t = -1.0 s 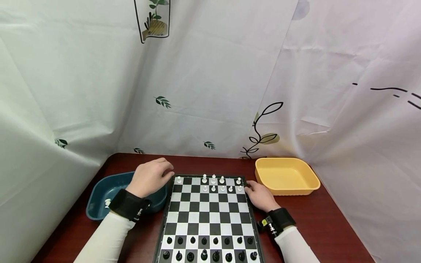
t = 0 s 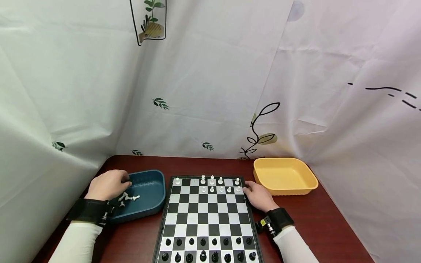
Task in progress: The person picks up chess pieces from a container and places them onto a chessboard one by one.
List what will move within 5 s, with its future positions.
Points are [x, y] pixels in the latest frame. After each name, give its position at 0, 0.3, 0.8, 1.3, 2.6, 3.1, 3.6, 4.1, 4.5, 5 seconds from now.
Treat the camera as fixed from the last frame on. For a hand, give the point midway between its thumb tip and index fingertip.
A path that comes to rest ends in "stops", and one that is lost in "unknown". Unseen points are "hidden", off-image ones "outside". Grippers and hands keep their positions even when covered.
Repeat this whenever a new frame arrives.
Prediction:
white chess bishop: [124, 197] [124, 197] [124, 197] hidden hidden [126, 184] [130, 178] [137, 175] [147, 175] [161, 175]
left hand: [127, 184] [119, 190] [116, 197] [127, 194] [126, 192] [129, 189] [133, 182] [139, 178] [147, 176] [162, 178]

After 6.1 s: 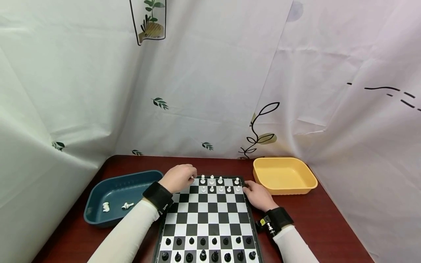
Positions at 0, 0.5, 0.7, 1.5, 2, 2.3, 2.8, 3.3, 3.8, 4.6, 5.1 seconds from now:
left hand: [194, 181] [196, 182] [197, 182] [194, 177] [179, 170] [164, 169] [144, 177] [140, 189] [147, 198] [149, 205] [148, 201]

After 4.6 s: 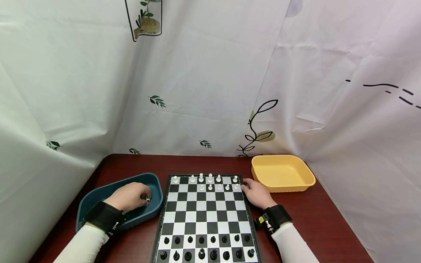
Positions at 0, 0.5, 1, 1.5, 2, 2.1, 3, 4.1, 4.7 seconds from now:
white chess pawn: [148, 199] [146, 196] [148, 187] [151, 175] [159, 172] [161, 171] [182, 176] hidden [193, 187]
left hand: [147, 204] [146, 200] [148, 192] [150, 177] [159, 173] [161, 172] [184, 179] [195, 188] [194, 189]

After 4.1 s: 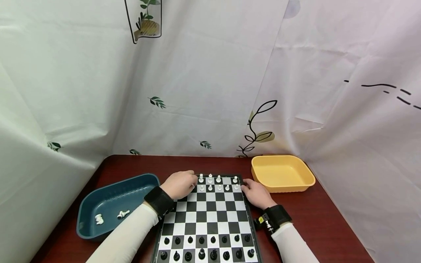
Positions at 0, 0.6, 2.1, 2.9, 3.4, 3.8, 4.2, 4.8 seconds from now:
left hand: [195, 188] [194, 189] [158, 176] [133, 192] [126, 202] [116, 209] [112, 215] [121, 218]

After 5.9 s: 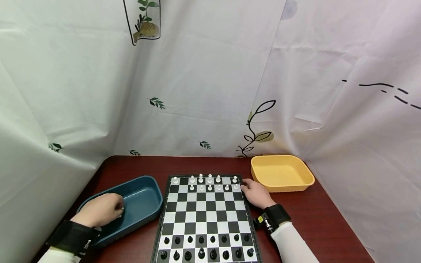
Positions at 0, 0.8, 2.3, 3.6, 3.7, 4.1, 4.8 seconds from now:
white chess pawn: [122, 209] hidden [177, 179] [185, 187] stops
left hand: [120, 212] [121, 200] [178, 182] [184, 188] [184, 188] [182, 187] [158, 177]

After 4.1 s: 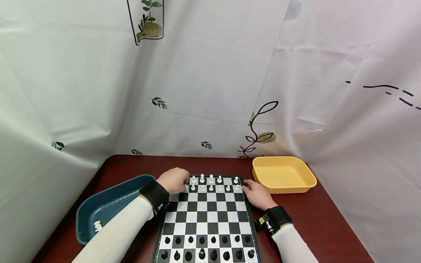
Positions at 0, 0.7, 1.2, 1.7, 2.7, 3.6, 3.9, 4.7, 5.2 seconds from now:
white chess pawn: [125, 219] [125, 219] [125, 219] [125, 219] [136, 213] [141, 190] [144, 182] [166, 175] [175, 177]
left hand: [183, 187] [159, 177] [142, 188] [130, 202] [136, 216] [141, 193] [144, 185] [165, 177] [175, 180]

